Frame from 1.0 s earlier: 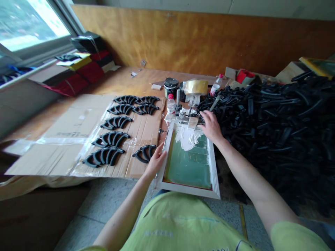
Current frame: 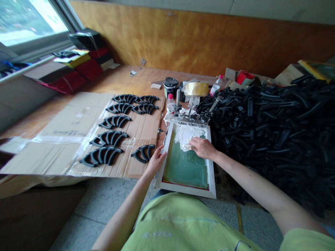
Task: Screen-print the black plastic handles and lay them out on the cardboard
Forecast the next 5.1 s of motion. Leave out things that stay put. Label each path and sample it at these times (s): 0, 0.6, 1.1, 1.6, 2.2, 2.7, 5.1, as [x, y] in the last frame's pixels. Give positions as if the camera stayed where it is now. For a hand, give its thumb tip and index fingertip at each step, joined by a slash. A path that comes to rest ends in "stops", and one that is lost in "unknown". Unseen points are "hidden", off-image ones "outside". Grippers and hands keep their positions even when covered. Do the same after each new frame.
screen-printing frame with green mesh: [187, 159] [206, 130] [206, 129] [206, 129] [208, 130] [191, 157] [210, 128]
small wooden squeegee: [191, 145] [197, 114] stops
curved black plastic handle: hidden [192, 145] [152, 168] [138, 162] [132, 163] stops
curved black plastic handle: hidden hidden hidden [219, 142] [189, 145] hidden [128, 171]
left hand: [167, 152]/[164, 146] [162, 120]/[167, 119] [150, 159]/[156, 163] [141, 153]/[139, 162] [164, 115]/[166, 118] [163, 143]/[166, 143] [130, 168]/[138, 171]
right hand: [190, 146]/[187, 145] [206, 139]/[205, 137] [215, 146]/[211, 142] [216, 143]/[219, 139] [188, 148]/[186, 146] [214, 137]/[212, 135] unknown

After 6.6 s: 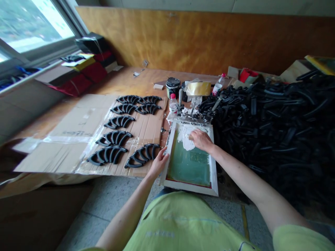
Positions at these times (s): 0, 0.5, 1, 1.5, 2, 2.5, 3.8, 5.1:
screen-printing frame with green mesh: [191, 158] [191, 158] [205, 138] [222, 120] stops
small wooden squeegee: [191, 137] [192, 148] [197, 111] stops
curved black plastic handle: hidden hidden hidden [194, 144] [194, 144] [194, 144] hidden [149, 150]
nested bunch of black handles: hidden hidden hidden [139, 157] [138, 153] [138, 152] [144, 121] [144, 121]
left hand: [168, 154]/[167, 148] [169, 154]/[167, 148] [159, 124]/[169, 124] [148, 157]/[150, 155] [138, 164]/[138, 162] [136, 163]/[139, 163] [145, 145]/[148, 145] [152, 151]/[149, 158]
right hand: [194, 139]/[192, 139] [195, 148]/[191, 149] [221, 120]/[220, 120] [162, 160]/[160, 158] [141, 168]/[139, 158] [141, 166]/[141, 161] [185, 142]/[182, 138] [235, 139]/[235, 133]

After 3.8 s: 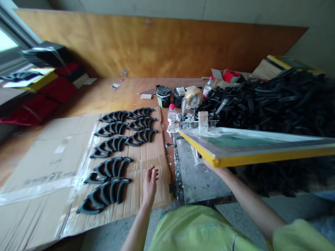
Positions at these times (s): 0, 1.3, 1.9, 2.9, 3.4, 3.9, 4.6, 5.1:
screen-printing frame with green mesh: [246, 143] [246, 143] [248, 140] [211, 169] [213, 171] [247, 156] [249, 144] [249, 144]
small wooden squeegee: [203, 121] [203, 121] [203, 121] [208, 153] [215, 160] [216, 124] stops
curved black plastic handle: hidden [159, 173] hidden [164, 176] stops
curved black plastic handle: hidden hidden [217, 159] hidden hidden hidden hidden [179, 191]
left hand: [155, 170]/[155, 167] [163, 173]/[160, 182] [183, 139]/[188, 140] [186, 172]/[180, 164] [188, 172]/[181, 165] [191, 150]/[189, 144] unknown
right hand: [198, 154]/[193, 150] [243, 138]/[240, 132] [214, 156]/[206, 153] [210, 154]/[206, 155] [211, 158]/[209, 160] [229, 126]/[226, 125] [236, 152]/[233, 150] [221, 155]/[218, 149]

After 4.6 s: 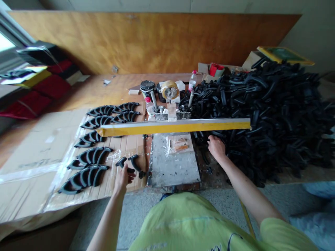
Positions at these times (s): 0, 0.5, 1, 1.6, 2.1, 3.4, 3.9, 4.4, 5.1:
screen-printing frame with green mesh: [174, 127] [174, 127] [174, 153] [172, 157] [173, 158] [180, 122] [180, 122] [178, 152] [177, 156]
small wooden squeegee: [172, 111] [172, 111] [172, 111] [171, 144] [172, 139] [169, 114] [169, 114] [169, 114] [170, 145]
curved black plastic handle: hidden [186, 141] hidden hidden hidden [125, 172] [116, 174] stops
right hand: [206, 143]/[205, 141] [190, 144]/[188, 140] [196, 133]/[192, 131] [179, 143]/[176, 146] [175, 141]/[171, 139] [211, 152]/[207, 144] [181, 141]/[183, 140] [200, 132]/[198, 127] [179, 144]/[178, 147]

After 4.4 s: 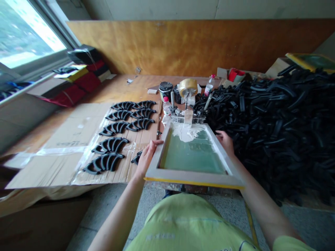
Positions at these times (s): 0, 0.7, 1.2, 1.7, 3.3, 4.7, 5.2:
screen-printing frame with green mesh: [191, 151] [188, 155] [188, 156] [201, 123] [192, 148] [193, 153] [207, 119]
small wooden squeegee: [188, 116] [190, 142] [187, 122] [191, 112] stops
curved black plastic handle: hidden hidden hidden [189, 143] [132, 166] stops
left hand: [154, 141]/[162, 143] [166, 157]/[164, 151] [163, 151]/[163, 146] [164, 130]/[169, 130] [152, 136]/[162, 139] [158, 141]/[162, 141] [167, 138]/[172, 140]
right hand: [214, 136]/[212, 131] [192, 144]/[190, 146] [188, 126]/[185, 117] [194, 145]/[194, 141] unknown

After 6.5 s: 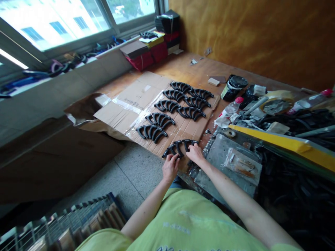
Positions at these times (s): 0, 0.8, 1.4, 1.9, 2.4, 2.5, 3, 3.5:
screen-printing frame with green mesh: [288, 143] [288, 143] [288, 143] [288, 143] [288, 143] [288, 143] [288, 143] [239, 166]
curved black plastic handle: hidden hidden hidden hidden hidden [271, 200] [244, 164] hidden
nested bunch of black handles: [181, 148] [181, 140] [189, 122] [188, 122] [190, 126] stops
left hand: [178, 159]/[178, 155] [180, 147]/[179, 145] [188, 126]/[187, 126] [185, 128]/[184, 123] [189, 147]/[187, 145] [196, 149]/[194, 147] [234, 144]/[228, 140] [242, 148]/[237, 150]
right hand: [188, 152]/[188, 149] [187, 148]/[188, 145] [192, 133]/[194, 131] [189, 131]/[191, 128] [262, 197]/[267, 195] [264, 204]/[267, 198] [250, 172]/[244, 165] [297, 176]/[289, 164]

